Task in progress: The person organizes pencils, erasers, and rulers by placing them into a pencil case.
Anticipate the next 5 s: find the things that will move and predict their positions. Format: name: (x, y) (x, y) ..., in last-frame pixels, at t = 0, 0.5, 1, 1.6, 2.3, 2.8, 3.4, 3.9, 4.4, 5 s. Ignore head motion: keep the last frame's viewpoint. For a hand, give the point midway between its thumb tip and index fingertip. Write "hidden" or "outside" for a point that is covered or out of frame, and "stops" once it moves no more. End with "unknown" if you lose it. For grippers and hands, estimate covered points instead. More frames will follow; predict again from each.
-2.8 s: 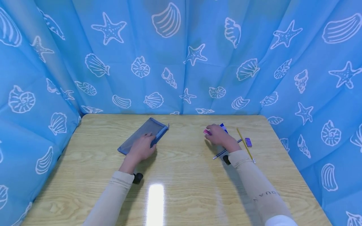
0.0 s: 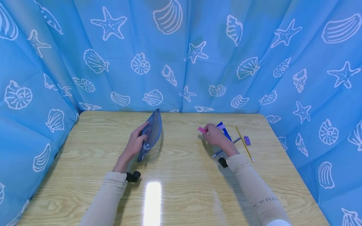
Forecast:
bright pink eraser: (203, 130) (199, 132) (196, 132) (192, 132) (183, 132) (178, 129) (171, 126) (167, 125) (162, 126) (160, 127)
right hand: (205, 132) (202, 134) (199, 135) (196, 134) (188, 133) (183, 131) (176, 128) (173, 126) (168, 126) (166, 127)

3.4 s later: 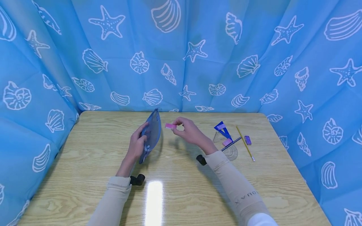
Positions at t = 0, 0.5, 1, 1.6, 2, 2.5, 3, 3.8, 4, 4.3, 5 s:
bright pink eraser: (170, 126) (167, 125) (162, 125) (159, 126) (159, 128) (155, 133) (152, 139) stops
right hand: (176, 128) (172, 126) (167, 125) (166, 126) (164, 127) (165, 128) (178, 133) (197, 143) (203, 144) (212, 145) (229, 148)

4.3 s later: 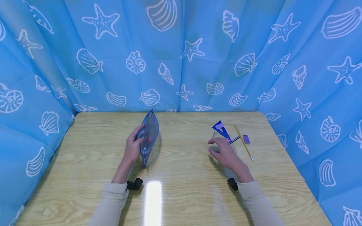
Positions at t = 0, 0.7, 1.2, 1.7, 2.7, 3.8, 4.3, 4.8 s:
dark blue pencil: (231, 143) (225, 147) (225, 147) (225, 152) (221, 152) (226, 151) (223, 151) (218, 150)
right hand: (210, 145) (227, 147) (228, 147) (227, 150) (225, 149) (224, 147) (222, 145) (217, 145)

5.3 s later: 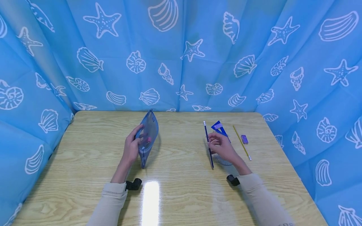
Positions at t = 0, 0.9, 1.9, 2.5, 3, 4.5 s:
dark blue pencil: (209, 145) (187, 132) (164, 117) (157, 119) (152, 123) (147, 131)
right hand: (209, 140) (189, 127) (167, 114) (160, 116) (156, 122) (151, 123)

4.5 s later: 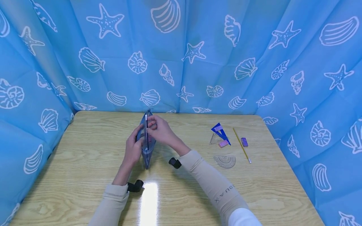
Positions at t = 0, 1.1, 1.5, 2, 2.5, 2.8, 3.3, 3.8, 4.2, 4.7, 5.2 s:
light pinkish-purple eraser: (223, 143) (223, 143) (223, 143) (223, 143) (223, 143) (224, 144) (223, 144) (223, 144) (220, 139) (213, 142) (207, 142)
right hand: (152, 124) (171, 134) (185, 140) (207, 141) (224, 142) (226, 142) (225, 146) (224, 144) (222, 141) (215, 143) (208, 143)

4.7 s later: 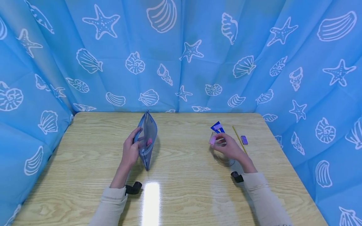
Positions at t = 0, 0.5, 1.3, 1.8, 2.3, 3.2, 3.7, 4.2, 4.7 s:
light pinkish-purple eraser: (213, 140) (206, 141) (197, 142) (190, 140) (182, 138) (171, 134) (166, 132) (161, 131) (159, 130)
right hand: (215, 141) (208, 141) (199, 143) (193, 141) (186, 139) (175, 136) (170, 134) (165, 132) (163, 129)

